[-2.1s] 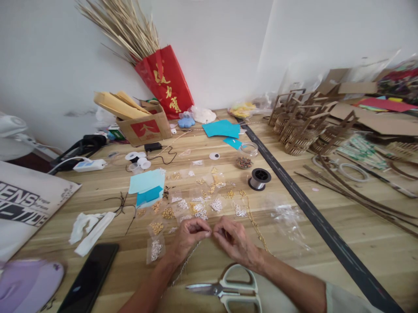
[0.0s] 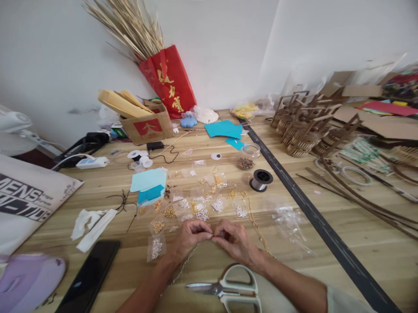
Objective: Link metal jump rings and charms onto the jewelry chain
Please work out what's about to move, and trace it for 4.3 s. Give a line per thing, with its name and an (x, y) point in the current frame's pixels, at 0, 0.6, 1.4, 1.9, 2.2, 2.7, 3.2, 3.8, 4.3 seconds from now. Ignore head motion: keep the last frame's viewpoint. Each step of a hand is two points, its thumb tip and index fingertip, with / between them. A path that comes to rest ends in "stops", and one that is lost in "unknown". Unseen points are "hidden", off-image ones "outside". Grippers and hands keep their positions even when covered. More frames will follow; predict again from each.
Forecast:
thin jewelry chain with ring clasp: (187, 258) (187, 258) (187, 259) (186, 260) (187, 261) (187, 261) (184, 261) (209, 234) (212, 233)
left hand: (215, 237)/(211, 236) (213, 234)/(211, 236) (209, 230)/(207, 233) (211, 231)/(211, 234) (212, 231)/(212, 232) (211, 227)/(213, 230) stops
right hand: (212, 238)/(216, 241) (213, 236)/(214, 239) (217, 229)/(217, 230) (213, 236)/(215, 235) (214, 234)/(216, 237) (218, 224)/(219, 226) (220, 220)/(221, 222) (216, 231)/(217, 237) (215, 231)/(216, 236)

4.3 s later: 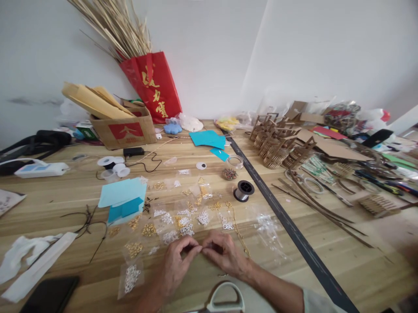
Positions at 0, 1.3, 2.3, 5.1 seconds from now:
thin jewelry chain with ring clasp: (199, 252) (177, 265) (177, 275) (177, 275)
left hand: (201, 246)/(198, 255) (204, 234)/(201, 240) (201, 205)/(203, 207) (193, 164)/(192, 165)
right hand: (202, 249)/(203, 254) (211, 239)/(210, 242) (210, 243)/(211, 249) (209, 243)/(211, 248)

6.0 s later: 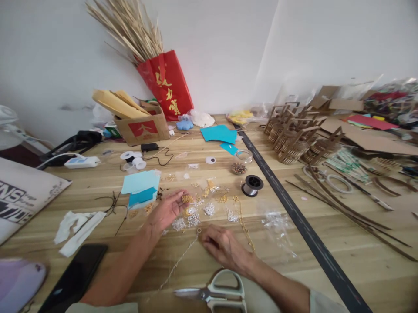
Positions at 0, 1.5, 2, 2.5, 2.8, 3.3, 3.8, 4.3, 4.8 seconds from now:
white-handled scissors: (210, 294) (210, 294) (210, 294) (210, 294) (209, 295) (222, 297) (231, 281) (237, 252) (236, 249)
small clear bag of gold findings: (187, 199) (179, 226) (178, 226) (178, 227) (176, 227) (183, 221) (184, 219) (200, 221) (202, 225)
left hand: (184, 195)/(185, 191) (179, 220)/(179, 216) (177, 220)/(178, 216) (177, 220)/(178, 216) (177, 220)/(179, 218) (180, 218)/(179, 214) (184, 214)/(181, 209) (200, 217)/(194, 213) (201, 219)/(196, 216)
right hand: (206, 242)/(204, 248) (204, 250)/(192, 239) (205, 254)/(191, 226) (228, 292)/(214, 238) (225, 312)/(206, 292) (240, 311)/(212, 292) outside/(221, 272) (241, 306)/(230, 239) (233, 297)/(228, 237)

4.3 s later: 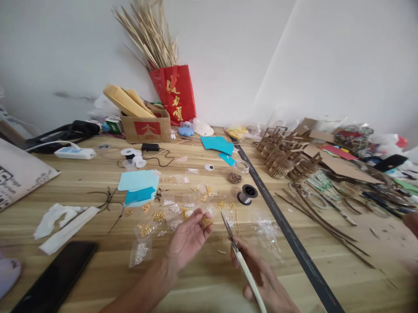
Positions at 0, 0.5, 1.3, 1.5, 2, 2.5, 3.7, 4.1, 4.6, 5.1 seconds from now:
white-handled scissors: (237, 252) (234, 250) (232, 250) stops
small clear bag of gold findings: (206, 220) (208, 224) (211, 228) (211, 230) (212, 230) (212, 231) (211, 230) (209, 233) (213, 241) (213, 242)
left hand: (206, 217)/(201, 212) (206, 219)/(202, 215) (213, 223)/(208, 221) (215, 225)/(210, 222) (215, 227)/(210, 224) (214, 227)/(210, 224) (213, 226)/(209, 223) (212, 225)/(209, 225) (216, 232)/(213, 232) (217, 232)/(214, 233)
right hand: (245, 298)/(231, 240) (236, 292)/(229, 239) (231, 273)/(228, 238) (229, 269)/(226, 239) (230, 267)/(225, 240) (232, 267)/(226, 239) (230, 260)/(224, 242) (228, 264)/(224, 243) stops

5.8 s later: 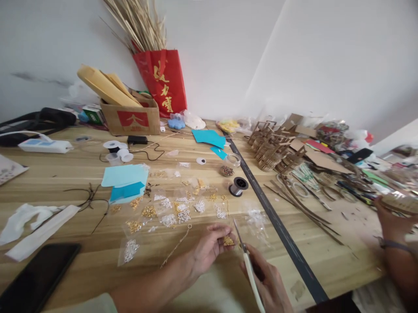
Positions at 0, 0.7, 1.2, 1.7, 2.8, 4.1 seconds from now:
white-handled scissors: (246, 255) (267, 241) (253, 236) stops
small clear bag of gold findings: (228, 240) (221, 231) (185, 225) (180, 229) stops
left hand: (235, 229)/(230, 233) (221, 221)/(226, 225) (185, 221)/(187, 214) (180, 224)/(180, 221) (183, 233)/(182, 232) (178, 231)/(173, 236)
right hand: (241, 262)/(238, 247) (266, 248)/(264, 237) (256, 242)/(253, 234) (218, 237)/(212, 235) (184, 231)/(186, 238) (185, 232)/(183, 237)

